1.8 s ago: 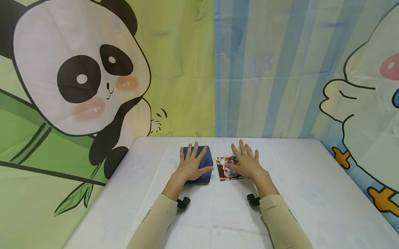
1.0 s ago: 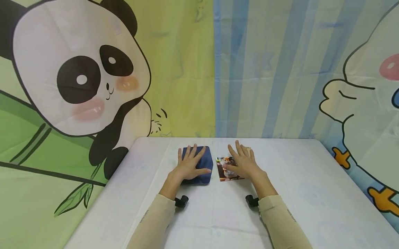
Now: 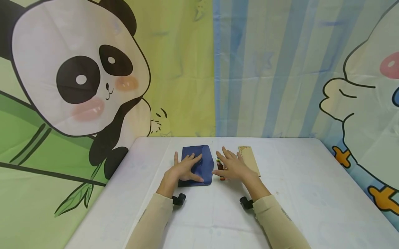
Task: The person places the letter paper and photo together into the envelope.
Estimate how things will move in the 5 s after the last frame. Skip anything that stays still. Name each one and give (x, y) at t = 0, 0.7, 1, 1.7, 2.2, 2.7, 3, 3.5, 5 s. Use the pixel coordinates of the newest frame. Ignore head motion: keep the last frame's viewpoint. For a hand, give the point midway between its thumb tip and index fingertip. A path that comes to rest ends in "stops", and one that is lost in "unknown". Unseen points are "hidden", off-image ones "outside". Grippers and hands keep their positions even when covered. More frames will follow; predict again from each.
right hand: (215, 161) (205, 172) (204, 178) unknown

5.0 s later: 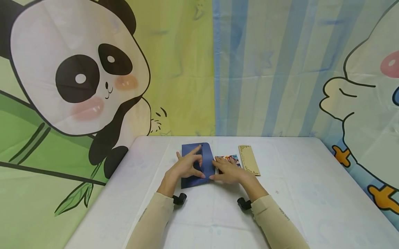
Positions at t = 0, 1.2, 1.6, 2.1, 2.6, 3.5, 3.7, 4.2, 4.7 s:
colorful hamster photo: (229, 163) (229, 163) (228, 167) (228, 167) (227, 163) (224, 147) (223, 149) (221, 154) (219, 159)
right hand: (210, 169) (226, 164) (225, 165) (224, 163) (228, 156) (228, 146) (227, 147) (226, 151) (222, 155)

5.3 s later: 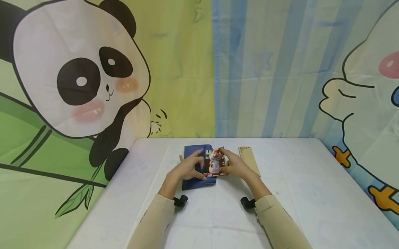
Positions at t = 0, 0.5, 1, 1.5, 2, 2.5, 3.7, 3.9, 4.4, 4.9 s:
colorful hamster photo: (216, 163) (213, 165) (211, 165) (210, 165) (208, 166) (208, 167) (207, 170) stops
right hand: (218, 159) (215, 163) (213, 164) (211, 164) (208, 165) (207, 167) (206, 172) (206, 172) (206, 175) (204, 176)

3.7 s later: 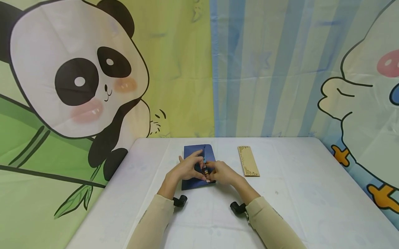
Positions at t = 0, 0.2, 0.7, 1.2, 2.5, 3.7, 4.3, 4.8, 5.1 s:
right hand: (205, 172) (205, 171) (205, 174) (204, 175) (207, 174) (219, 157) (223, 156) (227, 155) (230, 154)

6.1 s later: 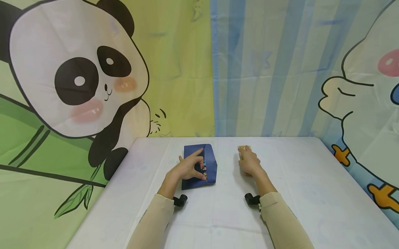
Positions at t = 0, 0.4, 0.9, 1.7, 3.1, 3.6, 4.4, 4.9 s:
folded tan letter paper: (246, 153) (244, 155) (241, 160) (236, 157) (229, 152) (229, 152) (227, 152) (224, 154)
right hand: (239, 155) (242, 156) (239, 159) (236, 152) (230, 149) (230, 149) (229, 149) (226, 150)

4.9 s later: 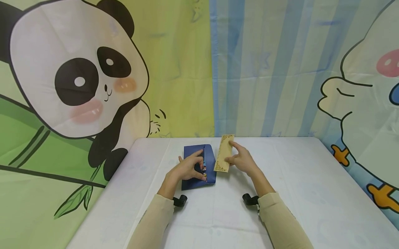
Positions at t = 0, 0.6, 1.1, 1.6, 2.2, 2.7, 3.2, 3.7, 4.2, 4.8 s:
folded tan letter paper: (224, 154) (220, 156) (217, 157) (214, 158) (212, 162) (210, 164) (209, 165) (208, 165) stops
right hand: (225, 151) (222, 153) (220, 154) (217, 155) (213, 159) (211, 162) (210, 162) (207, 165) (207, 168) (205, 168)

